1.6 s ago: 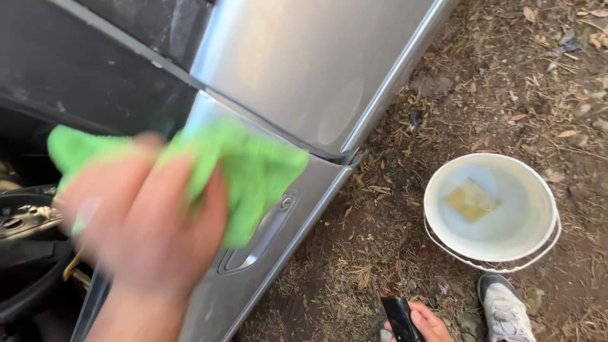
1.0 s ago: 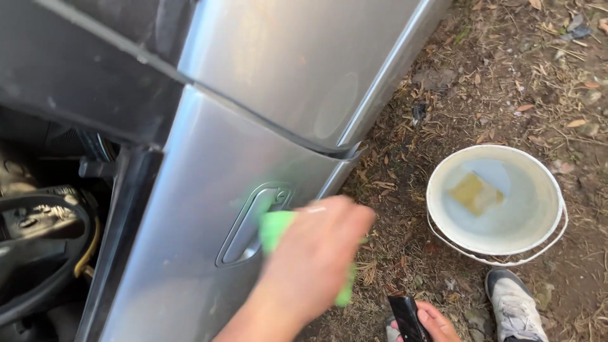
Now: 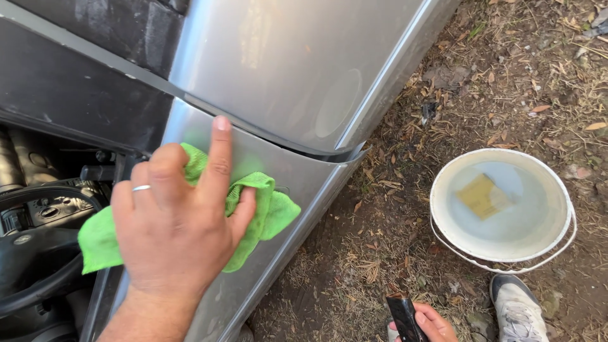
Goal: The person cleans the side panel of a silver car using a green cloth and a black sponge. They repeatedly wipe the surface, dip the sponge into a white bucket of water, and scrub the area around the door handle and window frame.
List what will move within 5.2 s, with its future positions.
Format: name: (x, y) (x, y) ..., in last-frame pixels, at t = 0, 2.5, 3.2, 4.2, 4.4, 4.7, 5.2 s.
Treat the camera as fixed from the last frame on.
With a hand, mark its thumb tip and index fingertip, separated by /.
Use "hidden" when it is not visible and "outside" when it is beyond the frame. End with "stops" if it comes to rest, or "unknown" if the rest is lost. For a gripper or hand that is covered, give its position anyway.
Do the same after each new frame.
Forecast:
green cloth: (214, 209) (160, 226) (159, 228) (146, 226) (141, 224) (149, 222) (153, 224)
black sanding sponge: (406, 320) (379, 186) (271, 125) (267, 119) (268, 124) (270, 116) (265, 111)
silver car front door: (166, 237) (191, 180) (187, 181) (174, 179) (166, 179) (177, 177) (180, 178)
left hand: (247, 188)/(233, 133) (163, 221)/(128, 166) (153, 230)/(128, 169) (144, 225)/(117, 165) (143, 223)/(115, 164) (150, 222)/(120, 164) (146, 223)/(123, 166)
right hand: (420, 314)/(407, 304) (367, 199)/(396, 166) (251, 156)/(272, 123) (246, 150)/(267, 118) (246, 152)/(268, 120) (249, 151)/(270, 121) (242, 145)/(264, 114)

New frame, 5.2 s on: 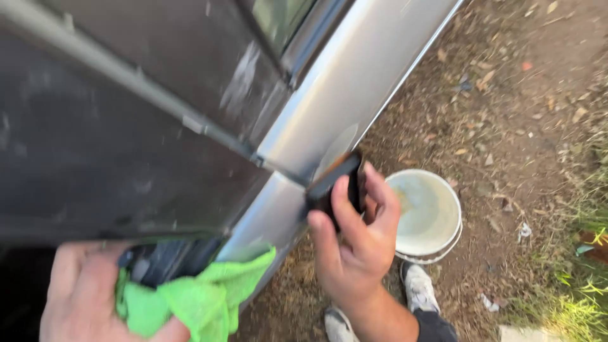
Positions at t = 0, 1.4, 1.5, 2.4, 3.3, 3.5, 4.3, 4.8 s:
green cloth: (195, 299) (198, 292) (196, 303) (203, 296) stops
black sanding sponge: (335, 186) (331, 185) (329, 198) (332, 184) (328, 191) (330, 178) (330, 177) (333, 182)
left hand: (185, 299)/(134, 236) (192, 294)/(141, 230) (196, 292)/(144, 232) (189, 301)/(139, 240) (194, 298)/(145, 238) (187, 305)/(141, 240) stops

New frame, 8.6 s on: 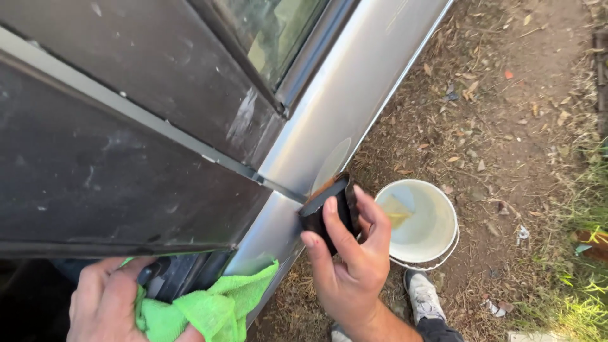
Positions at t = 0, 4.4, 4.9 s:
green cloth: (207, 308) (273, 296) (201, 301)
silver car front door: (234, 262) (261, 287) (261, 287)
left hand: (199, 312)/(149, 261) (332, 246)/(333, 215) (216, 301)/(189, 287)

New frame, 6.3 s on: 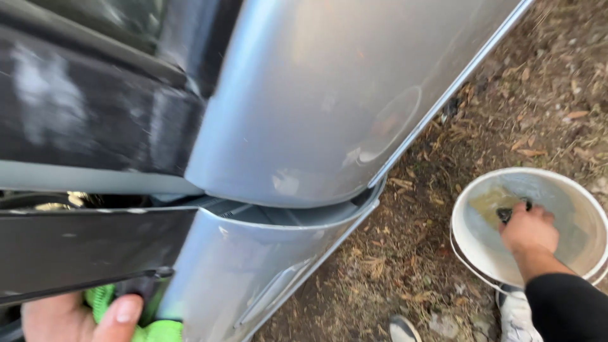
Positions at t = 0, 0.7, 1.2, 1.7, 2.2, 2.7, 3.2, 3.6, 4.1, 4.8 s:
green cloth: (147, 328) outside outside outside outside outside outside outside outside outside
black sanding sponge: (511, 211) (422, 287) (340, 247) (334, 250) (331, 255) (334, 252) (333, 245) (333, 260) (324, 253) (336, 260)
silver car front door: (181, 290) outside (183, 318) (188, 309) (185, 312) (196, 308) (196, 308) (187, 311) (196, 306) (191, 311)
left hand: (144, 298)/(130, 239) (138, 341)/(83, 242) (143, 326)/(88, 250) (148, 321)/(86, 237) (145, 319)/(84, 247) (155, 317)/(92, 238) (156, 320)/(95, 237) (148, 321)/(80, 236) (155, 311)/(88, 229) (150, 322)/(84, 229)
right hand: (499, 225)/(519, 210) (383, 324)/(436, 288) (300, 288)/(337, 259) (295, 285)/(327, 258) (294, 291)/(323, 259) (295, 290)/(324, 256) (301, 284)/(326, 256) (302, 284)/(322, 263) (291, 284)/(313, 258) (301, 288)/(324, 264)

